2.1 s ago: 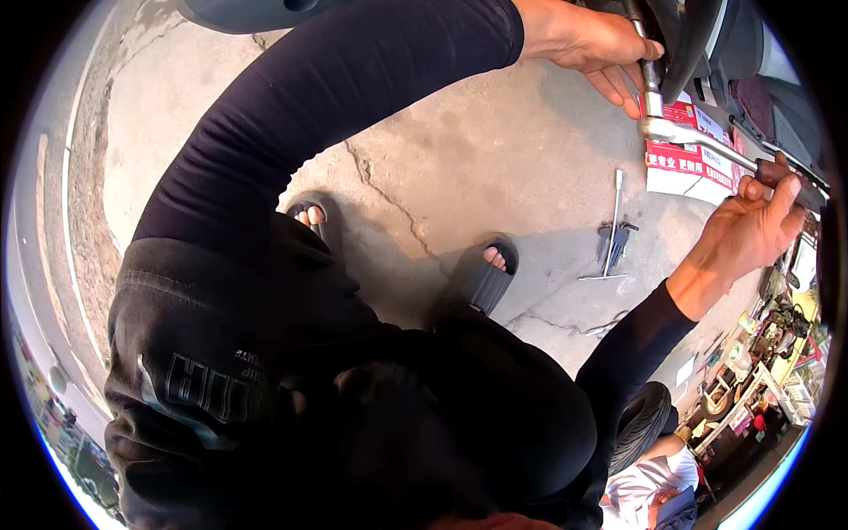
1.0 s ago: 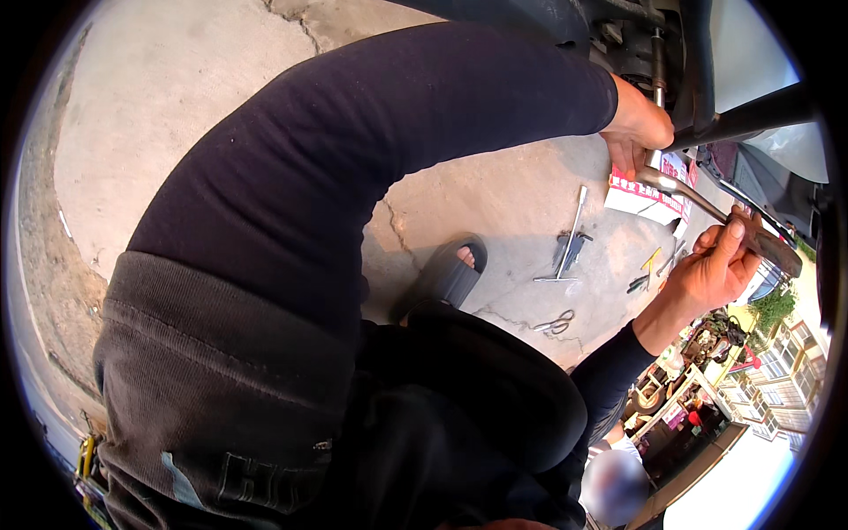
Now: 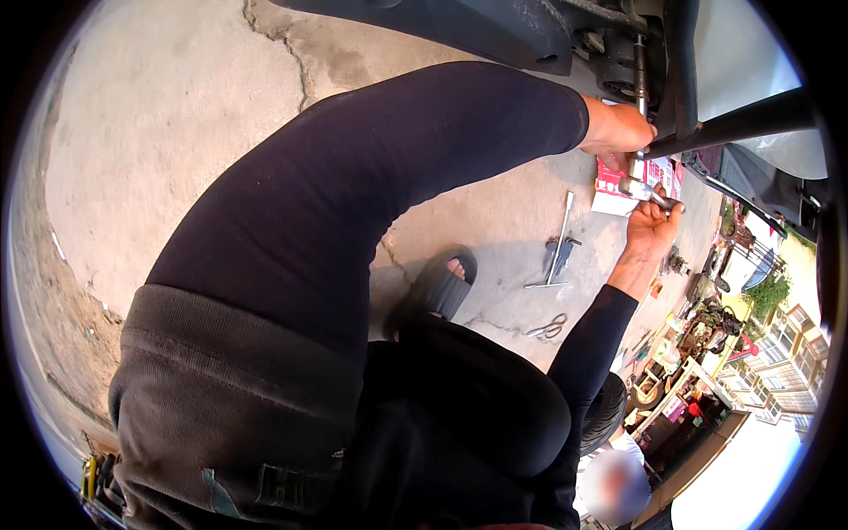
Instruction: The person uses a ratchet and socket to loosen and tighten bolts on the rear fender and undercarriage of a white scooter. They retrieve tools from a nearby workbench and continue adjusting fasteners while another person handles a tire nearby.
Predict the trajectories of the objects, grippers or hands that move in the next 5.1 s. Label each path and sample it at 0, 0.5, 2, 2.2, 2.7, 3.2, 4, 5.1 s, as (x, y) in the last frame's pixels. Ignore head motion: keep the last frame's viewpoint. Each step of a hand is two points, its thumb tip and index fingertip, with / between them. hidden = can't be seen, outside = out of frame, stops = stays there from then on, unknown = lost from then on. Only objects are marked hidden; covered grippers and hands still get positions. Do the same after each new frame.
ratchet wrench with socket extension: (641, 191) (584, 167) (590, 174) (606, 180) (642, 197) (595, 178) (611, 180) (617, 164)
left hand: (656, 130)/(641, 155) (646, 133)/(627, 149) (641, 119)/(633, 147) (647, 117)/(640, 145) (647, 162)/(629, 172) (631, 132)/(621, 152) (648, 118)/(639, 145) (645, 68)/(631, 69)
right hand: (682, 206)/(668, 188) (482, 174)/(507, 145) (578, 175)/(546, 164) (596, 172)/(573, 164) (658, 207)/(709, 211) (611, 193)/(592, 168) (612, 186)/(589, 160) (569, 173)/(577, 175)

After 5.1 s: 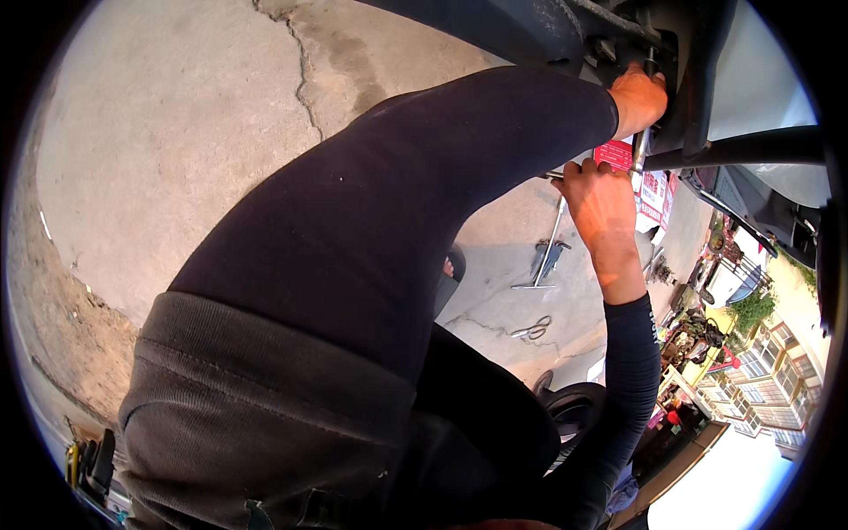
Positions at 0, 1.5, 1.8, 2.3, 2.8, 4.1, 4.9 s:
ratchet wrench with socket extension: (620, 175) (532, 265) (520, 238) (518, 270) (569, 314) (562, 337) (562, 337)
long metal bolt: (651, 61) (642, 70) (597, 121) (532, 190) (549, 239) hidden hidden
red and white flattened cardboard box: (647, 188) (647, 188) (647, 188) (647, 188) (647, 188) (694, 311) (776, 429)
left hand: (657, 83)/(642, 83) (643, 79)/(649, 99) (656, 79)/(656, 103) (514, 194)/(500, 201) (539, 249)/(525, 243) (647, 287)/(685, 300) unknown
right hand: (571, 180)/(579, 182) (501, 259)/(508, 258) (489, 234)/(495, 235) (478, 261)/(483, 254) (541, 305)/(541, 302) (710, 319)/(708, 308) (685, 440)/(710, 440)

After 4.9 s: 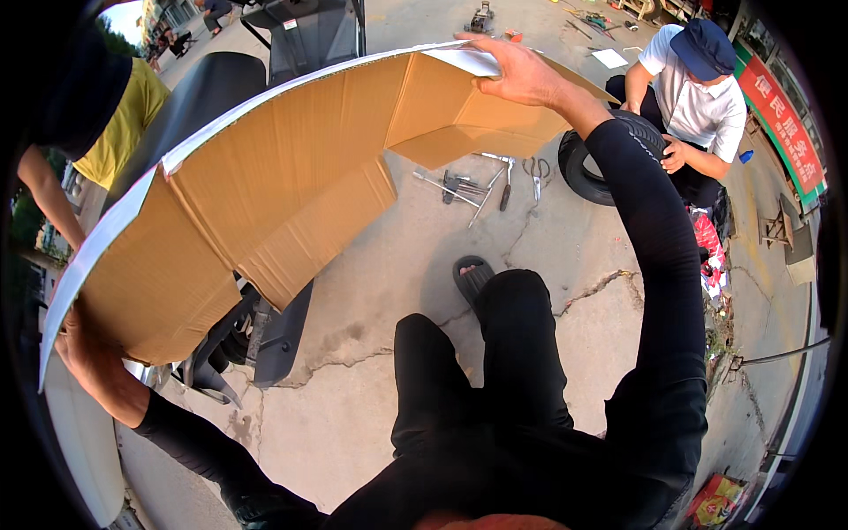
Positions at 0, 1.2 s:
red and white flattened cardboard box: (292, 179) (478, 191)
left hand: (66, 296)/(68, 274) (352, 244)/(393, 220)
right hand: (474, 73)/(462, 32) (527, 41)/(544, 41)

